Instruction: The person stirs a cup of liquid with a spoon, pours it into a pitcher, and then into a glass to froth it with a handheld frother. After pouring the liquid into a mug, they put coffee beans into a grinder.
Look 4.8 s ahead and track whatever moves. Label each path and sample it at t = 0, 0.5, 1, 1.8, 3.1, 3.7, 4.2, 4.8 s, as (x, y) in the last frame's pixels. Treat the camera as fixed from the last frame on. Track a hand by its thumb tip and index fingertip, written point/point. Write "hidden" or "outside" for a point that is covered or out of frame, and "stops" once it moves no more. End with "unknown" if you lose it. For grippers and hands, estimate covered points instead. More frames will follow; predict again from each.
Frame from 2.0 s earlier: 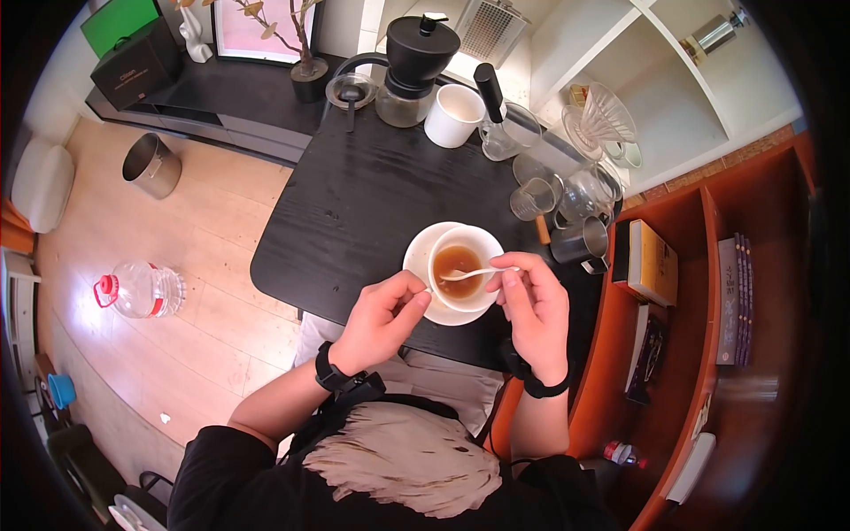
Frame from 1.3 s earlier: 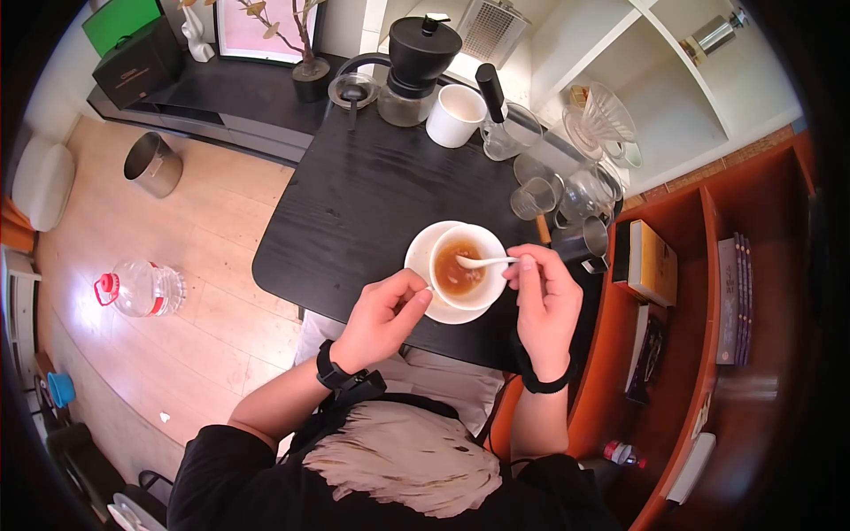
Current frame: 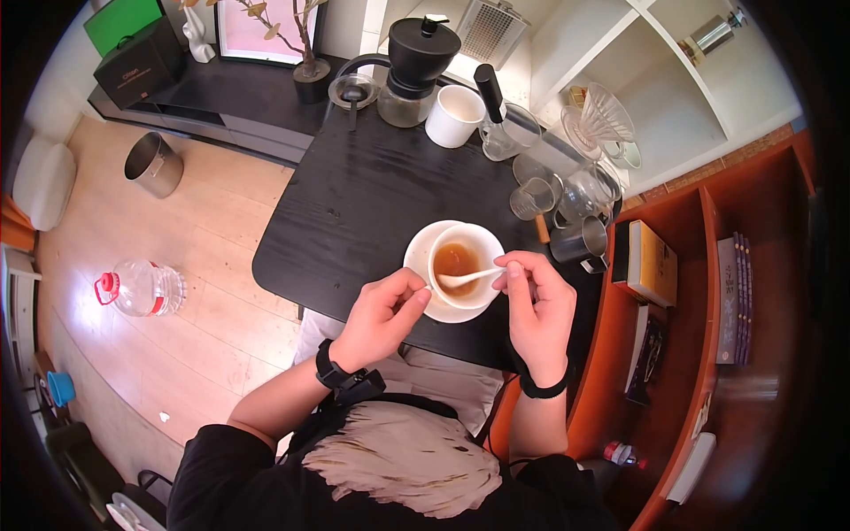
right hand: (510, 265)/(501, 259) (515, 262)/(505, 257) (518, 257)/(511, 254) (516, 260)/(509, 257) (518, 255)/(514, 254) (513, 258)/(509, 256) (480, 290)/(475, 280) (499, 283)/(495, 276)

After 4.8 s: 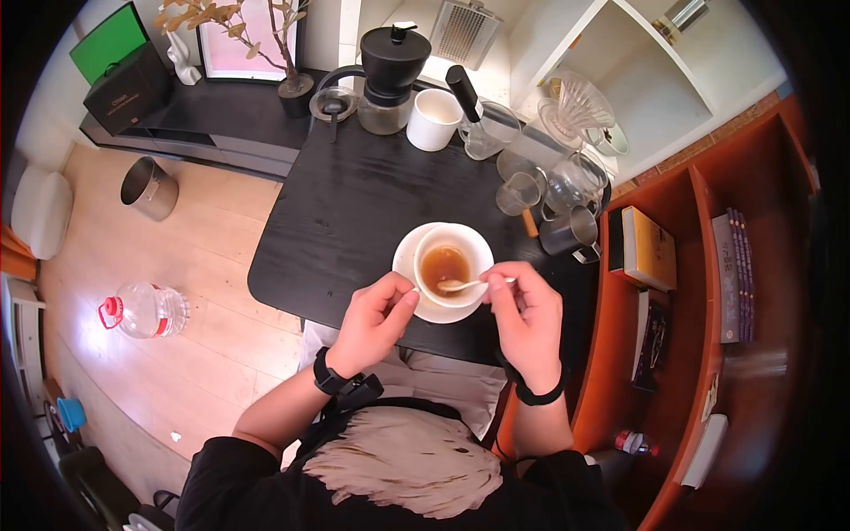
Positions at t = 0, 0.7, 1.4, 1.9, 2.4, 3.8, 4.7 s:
small white spoon: (473, 283) (476, 275) (478, 289) (494, 280) (471, 265) (462, 268) (481, 262)
left hand: (415, 295)/(412, 302) (415, 293)/(412, 303) (400, 283)/(403, 293) (404, 284)/(405, 297) (410, 288)/(407, 300) stops
right hand: (485, 279)/(481, 273) (503, 288)/(495, 281) (479, 326)/(482, 312) (504, 289)/(499, 279) (500, 276)/(487, 272) (496, 275)/(482, 283) (507, 271)/(497, 276)

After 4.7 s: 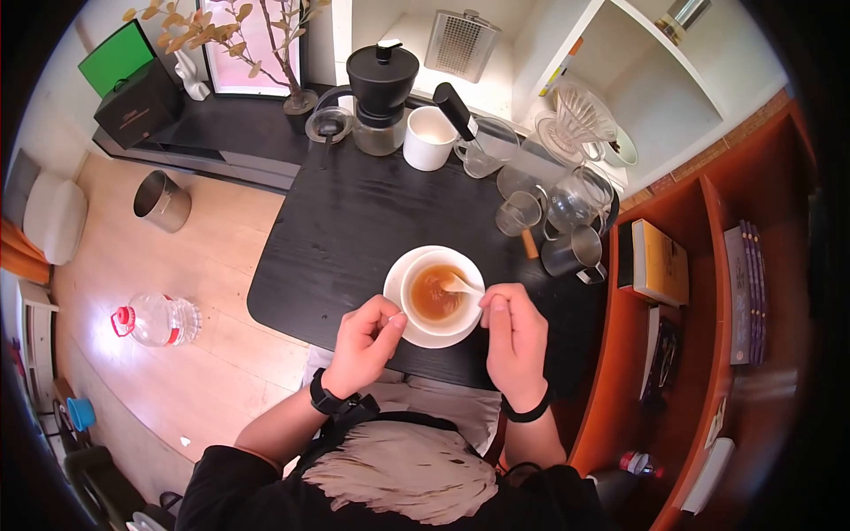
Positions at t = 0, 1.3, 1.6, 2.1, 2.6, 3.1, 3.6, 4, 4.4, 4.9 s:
small white spoon: (470, 289) (470, 291) (471, 289) (453, 307) (469, 287) (473, 308) (462, 302) (467, 297) (457, 309) (458, 299)
right hand: (497, 299)/(487, 304) (498, 294)/(482, 305) (498, 293)/(484, 304) (487, 301)/(477, 311) (490, 300)/(479, 308) (496, 323)/(485, 315) (489, 312)/(478, 302) (482, 302)/(474, 299) stops

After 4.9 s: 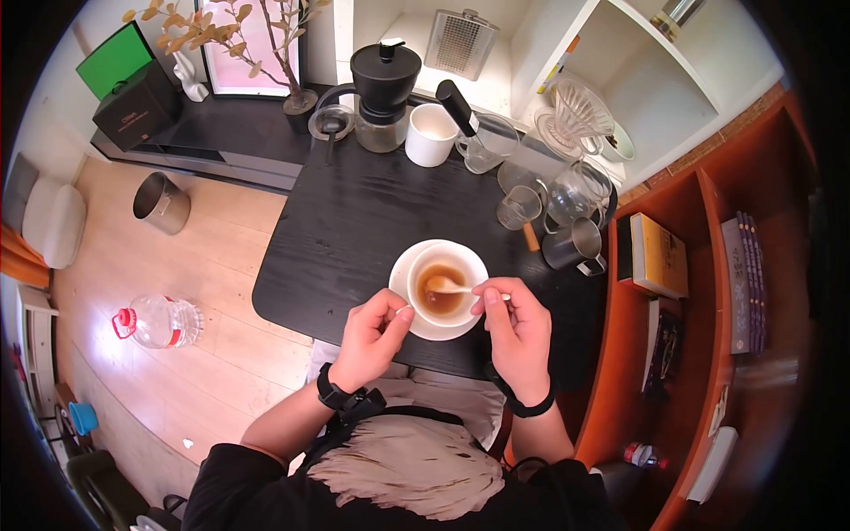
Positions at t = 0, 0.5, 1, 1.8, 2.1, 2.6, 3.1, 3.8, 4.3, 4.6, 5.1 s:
small white spoon: (464, 289) (462, 287) (465, 287) (463, 292) (475, 284) (467, 283) (465, 300) (493, 299) (492, 299) (484, 304) (442, 319)
right hand: (487, 294)/(480, 294) (484, 289)/(476, 293) (489, 291)/(479, 297) (505, 286)/(485, 286) (504, 291)/(489, 282) (495, 287)/(483, 282) (496, 321)/(485, 310) (520, 336)/(513, 319) (525, 324)/(510, 305) (512, 323)/(499, 303) (436, 362)/(439, 321)

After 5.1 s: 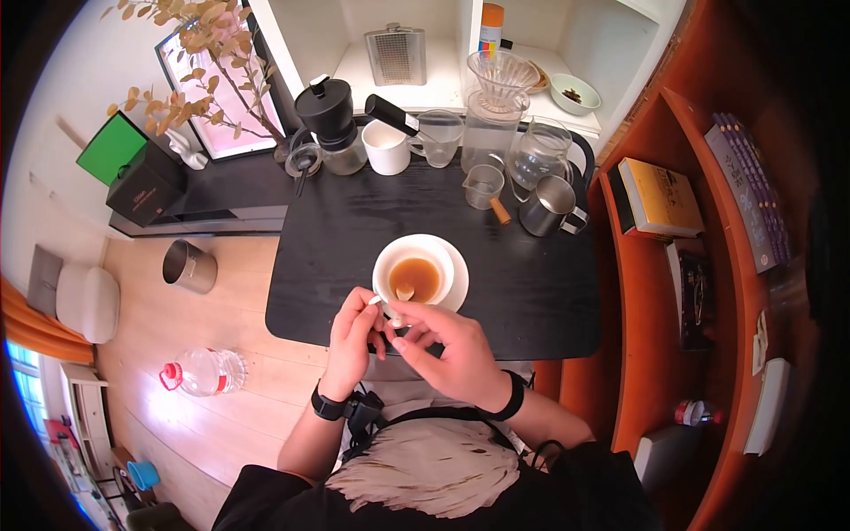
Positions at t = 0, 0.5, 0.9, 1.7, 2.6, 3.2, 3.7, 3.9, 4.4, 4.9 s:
white ceramic teacup: (413, 273) (413, 274) (411, 272) (413, 275) (404, 270) (378, 247) (392, 243) (396, 243) (403, 241) (411, 240)
small white spoon: (400, 300) (393, 299) (383, 278) (391, 281) (385, 273) (356, 248) (373, 244) (378, 244) (388, 245) (378, 269)
small glass pitcher with wooden handle: (483, 187) (483, 187) (483, 187) (483, 187) (470, 207) (450, 256) (435, 265) stops
left hand: (371, 303)/(379, 311) (395, 316)/(382, 310) (376, 280)/(379, 299) (379, 268)/(374, 299) (374, 257)/(368, 288) (347, 233)/(331, 272) (367, 235)/(333, 268) (372, 235)/(337, 267) (387, 241)/(350, 268) (401, 254)/(365, 277)
right hand: (404, 341)/(397, 302) (420, 327)/(402, 310) (480, 328)/(468, 323) (531, 252)/(530, 248) (502, 222)/(497, 242) (493, 282)/(486, 300) (473, 295)/(463, 313) stops

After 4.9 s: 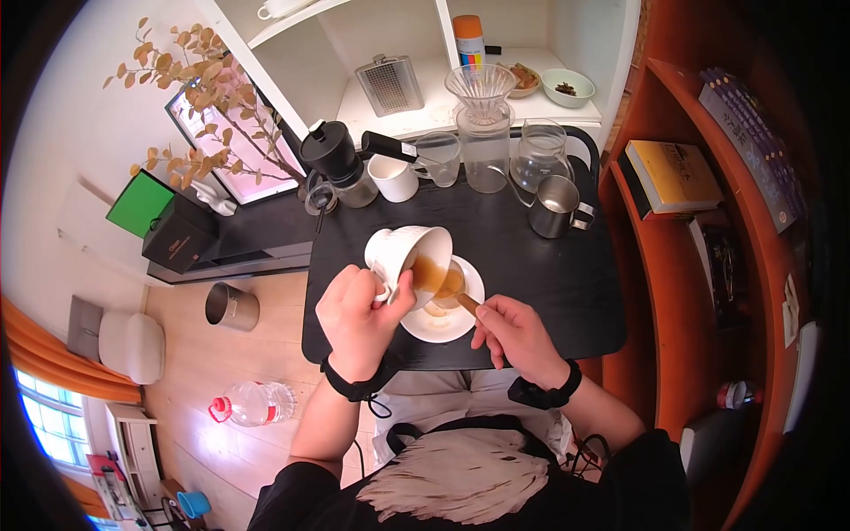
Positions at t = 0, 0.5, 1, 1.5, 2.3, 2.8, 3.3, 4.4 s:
white ceramic teacup: (412, 262) (418, 261) (415, 260) (418, 262) (423, 264) (410, 263) (406, 265) (420, 287)
small white spoon: (385, 292) (413, 313) (414, 319) (420, 319) (423, 319) (409, 323) (385, 305) (407, 295)
small glass pitcher with wooden handle: (448, 285) (450, 285) (449, 283) (451, 284) (453, 285) (452, 285) (451, 284) (495, 236)
left hand: (405, 276)/(373, 300) (423, 287)/(385, 315) (425, 291)/(392, 318) (430, 294)/(395, 316) (432, 297)/(399, 319) (417, 296)/(388, 320) (404, 287)/(376, 311) (393, 289)/(397, 319)

